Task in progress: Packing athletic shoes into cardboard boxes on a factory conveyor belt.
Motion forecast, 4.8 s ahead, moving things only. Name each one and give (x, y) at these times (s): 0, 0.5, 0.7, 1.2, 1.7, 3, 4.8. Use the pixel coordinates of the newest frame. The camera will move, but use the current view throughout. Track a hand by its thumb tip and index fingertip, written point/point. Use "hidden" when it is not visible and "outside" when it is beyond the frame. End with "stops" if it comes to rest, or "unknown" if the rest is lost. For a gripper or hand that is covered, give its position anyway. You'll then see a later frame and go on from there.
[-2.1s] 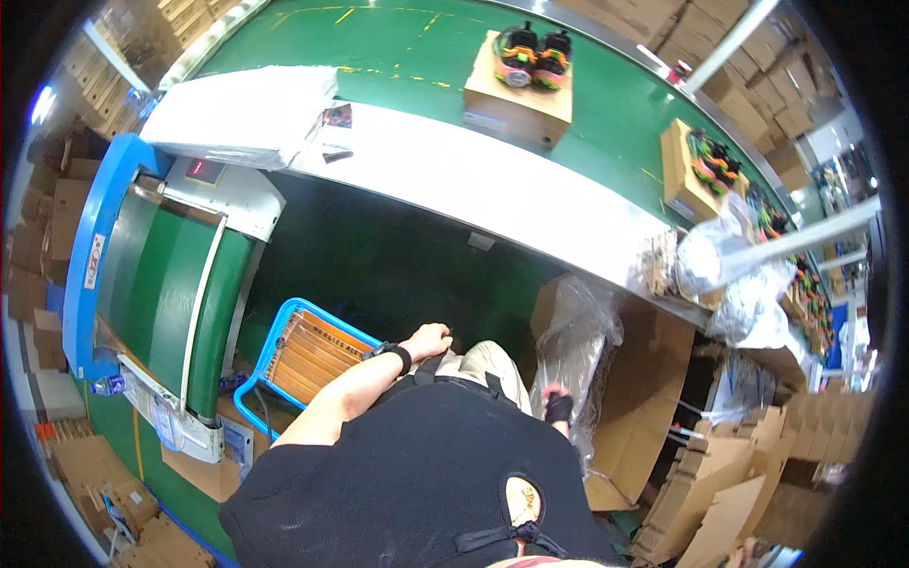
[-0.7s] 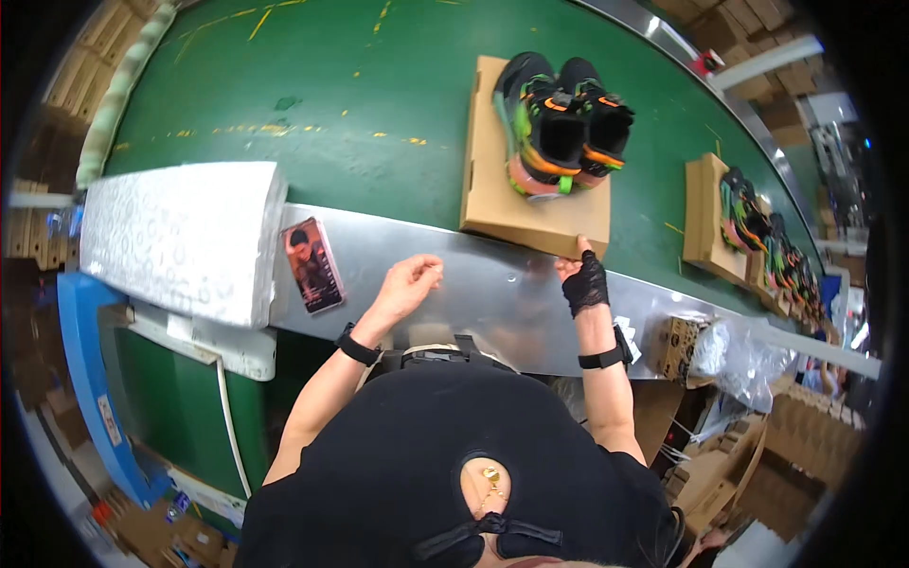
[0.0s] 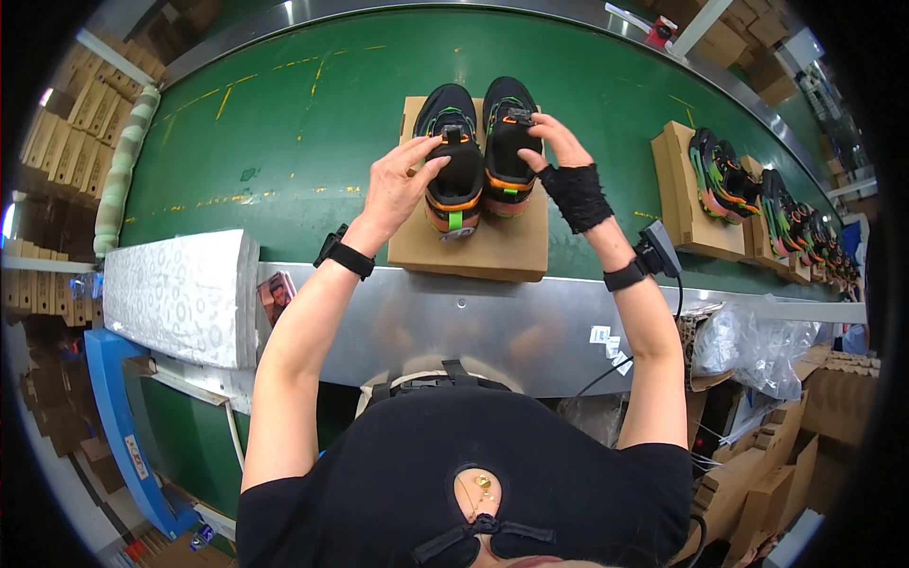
brown cardboard shoe box: (469, 206) (469, 206) (469, 206) (458, 195) (390, 154) (454, 163) (428, 149)
black and green sneaker with round tag: (450, 159) (448, 131) (447, 145) (443, 156) (598, 157) hidden hidden
black and green sneaker: (510, 146) (508, 127) (499, 131) (492, 124) (629, 152) (590, 195) (590, 195)
left hand: (443, 160)/(441, 137) (449, 75)/(438, 75) (437, 111)/(430, 101) (400, 213)/(395, 218) (365, 150)/(361, 162) (362, 234)/(356, 233) (167, 161)/(145, 155)
right hand: (525, 152)/(535, 131) (522, 75)/(530, 79) (518, 96)/(524, 96) (476, 157)/(479, 127) (643, 175)/(644, 161) (598, 326)/(611, 313) (291, 265)/(273, 186)

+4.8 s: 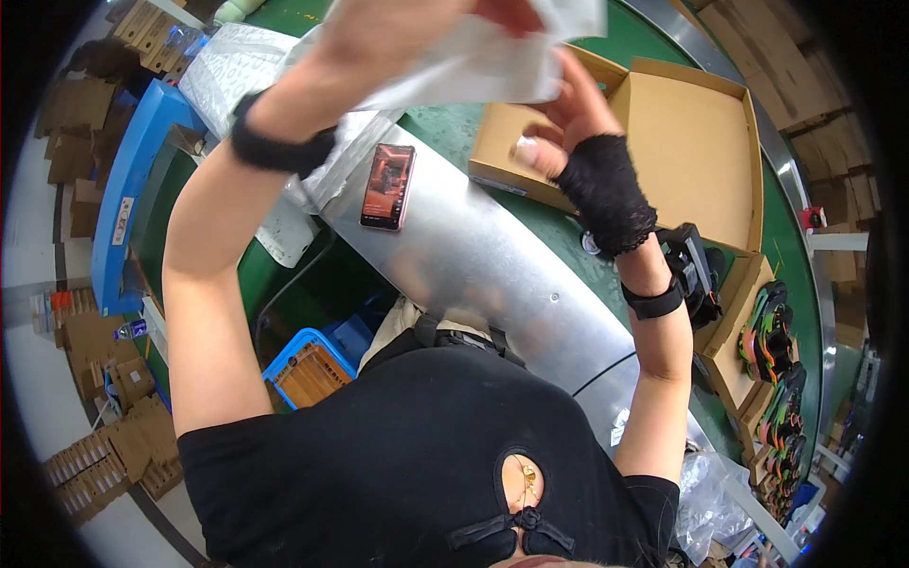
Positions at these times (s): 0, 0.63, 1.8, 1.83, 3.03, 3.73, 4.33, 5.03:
black and green sneaker with round tag: hidden (622, 235) (668, 274) (668, 279) (575, 188) (556, 186) (556, 186) hidden
black and green sneaker: (706, 287) (706, 287) (706, 287) (706, 287) (706, 287) (697, 282) (669, 311) (622, 134)
patterned white tissue sheet: (476, 57) (610, 101) (647, 143) (654, 145) (676, 108) (655, 145) (727, 170) (727, 170)
left hand: outside (497, 117)/(483, 74) (502, 138)/(503, 141) (512, 142)/(512, 144) (609, 128)/(605, 129) (562, 180)/(562, 128) (587, 305)/(613, 237) (589, 133)/(588, 147)
right hand: (515, 149)/(533, 78) (784, 203)/(783, 210) (656, 306)/(667, 294) (652, 306)/(665, 293) (570, 189)/(574, 186) (662, 307)/(683, 278) (689, 311)/(695, 308) (652, 263)/(639, 259)

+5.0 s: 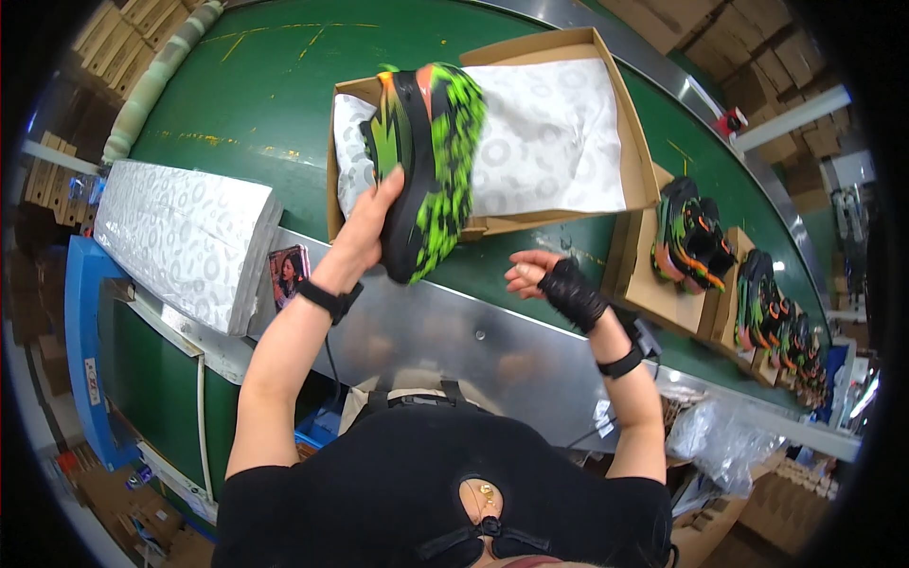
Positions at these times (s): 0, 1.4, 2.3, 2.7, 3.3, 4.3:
brown cardboard shoe box: (490, 142) (455, 174) (118, 321) (148, 406) (148, 406) hidden
brown cardboard shoe box: (656, 263) (656, 263) (656, 263) (656, 263) (656, 263) (570, 228)
black and green sneaker with round tag: (679, 234) (679, 234) (666, 222) (647, 235) (466, 394) (461, 392)
black and green sneaker: (710, 239) (710, 239) (704, 232) (683, 234) (481, 351) (473, 345)
left hand: (404, 177)/(422, 183) (399, 175)/(428, 177) (128, 390)/(150, 365) (262, 327)/(269, 315) (513, 328)/(495, 324) (538, 265)/(540, 222)
right hand: (524, 261)/(518, 259) (559, 252)/(532, 212) (669, 253)/(692, 231) (661, 269)/(676, 259) (552, 348)/(552, 326) (607, 318)/(645, 288)

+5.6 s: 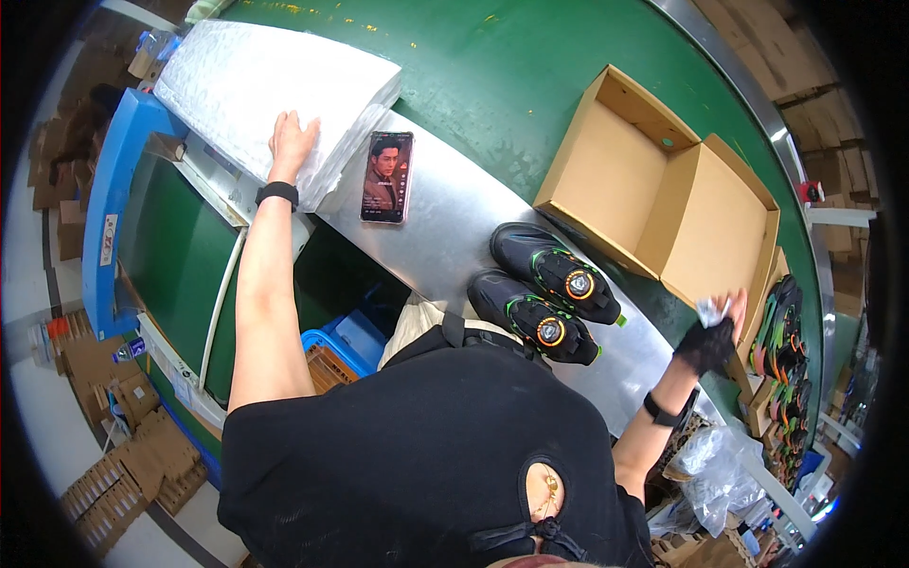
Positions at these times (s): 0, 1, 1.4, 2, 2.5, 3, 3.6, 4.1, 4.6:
black and green sneaker with round tag: (533, 318) (533, 318) (533, 318) (533, 318) (534, 315) (669, 183) hidden hidden hidden
black and green sneaker: (557, 273) (557, 273) (557, 273) (557, 273) (557, 273) (557, 273) (557, 273) (552, 279) (548, 251)
patterned white tissue sheet: (277, 99) (554, 114) (732, 146) (670, 154) (694, 167) (671, 166) (709, 161) (701, 193) (701, 193)
small white desiccant packet: (712, 310) (638, 174) hidden hidden hidden hidden hidden hidden hidden
left hand: (316, 113)/(301, 105) outside (806, 217)/(792, 145) (556, 124)/(521, 126) (544, 149)/(544, 151) (506, 151)/(502, 144) (621, 187)/(622, 163) (572, 227)/(585, 182) (531, 266)/(535, 222)
right hand: (740, 303)/(740, 291) (645, 296)/(680, 269) (738, 226)/(733, 210) (764, 330)/(761, 319) (561, 360)/(562, 353) (676, 244)/(667, 233) (619, 240)/(625, 226) (616, 315)/(616, 292) (595, 249)/(571, 269)

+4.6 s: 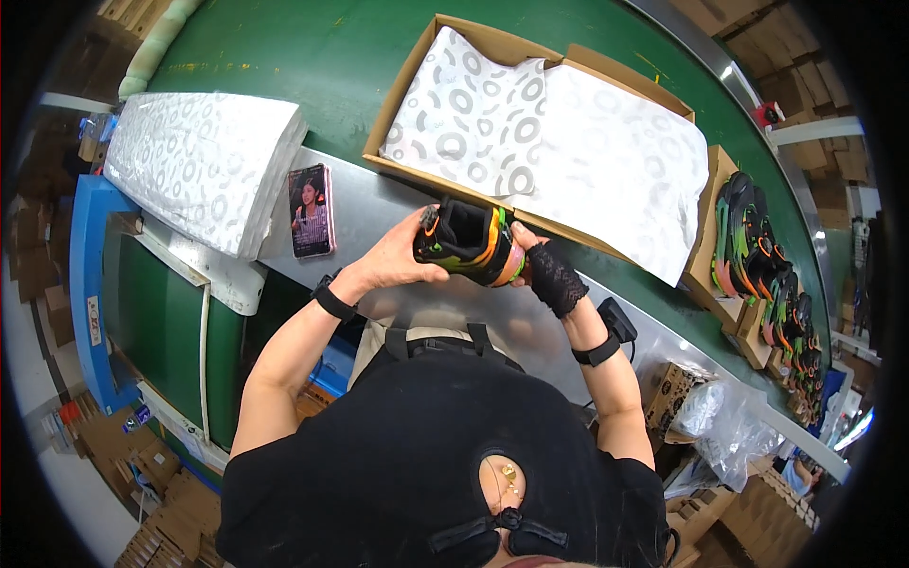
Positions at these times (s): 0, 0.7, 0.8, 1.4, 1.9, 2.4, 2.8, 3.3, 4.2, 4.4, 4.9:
brown cardboard shoe box: (533, 142) (546, 143) (548, 140) (542, 122) (548, 136) (324, 156) (143, 326) (143, 326) hidden hidden hidden
black and green sneaker: (470, 241) (502, 111) (507, 118) hidden hidden hidden hidden hidden hidden hidden hidden
brown cardboard shoe box: (714, 248) (714, 248) (714, 248) (714, 248) (714, 248) (714, 248) (691, 206) (634, 199) (593, 189) (593, 189) (570, 164)
black and green sneaker with round tag: (736, 237) (736, 237) (736, 237) (736, 237) (736, 237) (736, 237) (736, 237) (736, 237) (583, 140) (577, 112) (554, 137)
black and green sneaker: (761, 246) (761, 246) (761, 246) (761, 246) (761, 246) (761, 246) (761, 246) (761, 246) (636, 153) (636, 135) (623, 137)
left hand: (448, 262)/(447, 217) (495, 107)/(492, 121) (510, 122)/(502, 135) (488, 134)/(478, 148) (492, 143)/(501, 152) (236, 247)/(252, 227) (179, 304)/(205, 276) (445, 267)/(440, 257) (605, 101)/(609, 88) (609, 52)/(602, 44) (498, 166)/(486, 158)
right hand: (517, 227)/(500, 252) (562, 239)/(562, 238) (563, 242)/(562, 241) (555, 216)/(540, 184) (600, 222)/(579, 183) (651, 260)/(670, 241) (697, 249)/(687, 251) (625, 238)/(615, 246) (667, 128)/(674, 127) (673, 89)/(672, 97) (593, 174)/(625, 130)

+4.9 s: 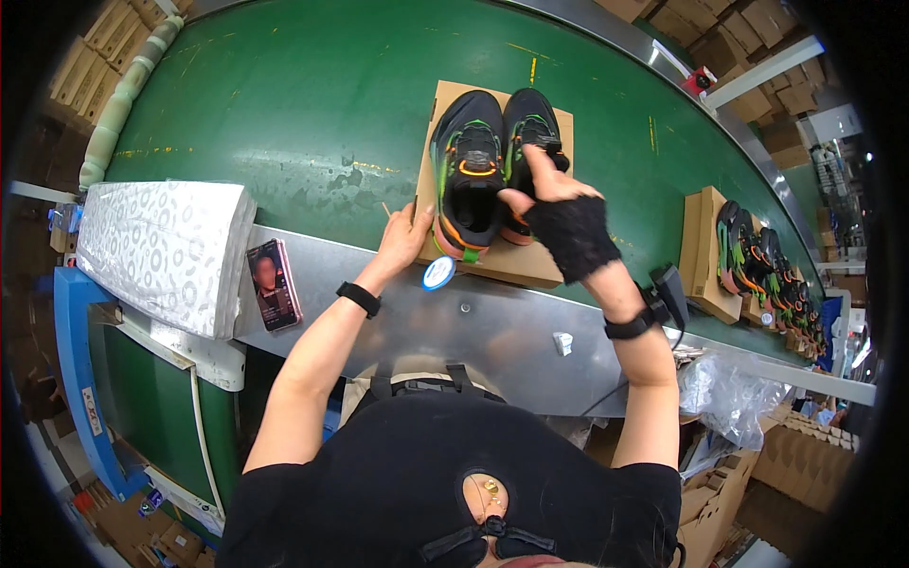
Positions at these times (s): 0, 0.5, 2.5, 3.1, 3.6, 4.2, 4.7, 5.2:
brown cardboard shoe box: (497, 192) (452, 163) (517, 194) stops
black and green sneaker with round tag: (469, 173) (595, 198) (578, 269) (578, 269) (578, 269) (578, 269) (567, 254) (590, 316)
black and green sneaker: (531, 156) (645, 185) hidden hidden (606, 266) stops
patterned white tissue sheet: hidden hidden (169, 244) (333, 167) (479, 97) (537, 98) (489, 106) (455, 107)
left hand: (430, 209)/(421, 203) (383, 180)/(368, 177) (201, 256)/(191, 252) (163, 142)/(148, 100) (444, 193)/(446, 126) (344, 149)/(344, 173) (375, 198)/(376, 199) (366, 226)/(368, 222)
right hand: (512, 198)/(534, 148) (626, 216)/(636, 188) (471, 245)/(445, 235) (372, 318)/(349, 206) (666, 108)/(660, 105) (698, 193)/(699, 178) (566, 267)/(581, 250) (650, 328)/(649, 309)

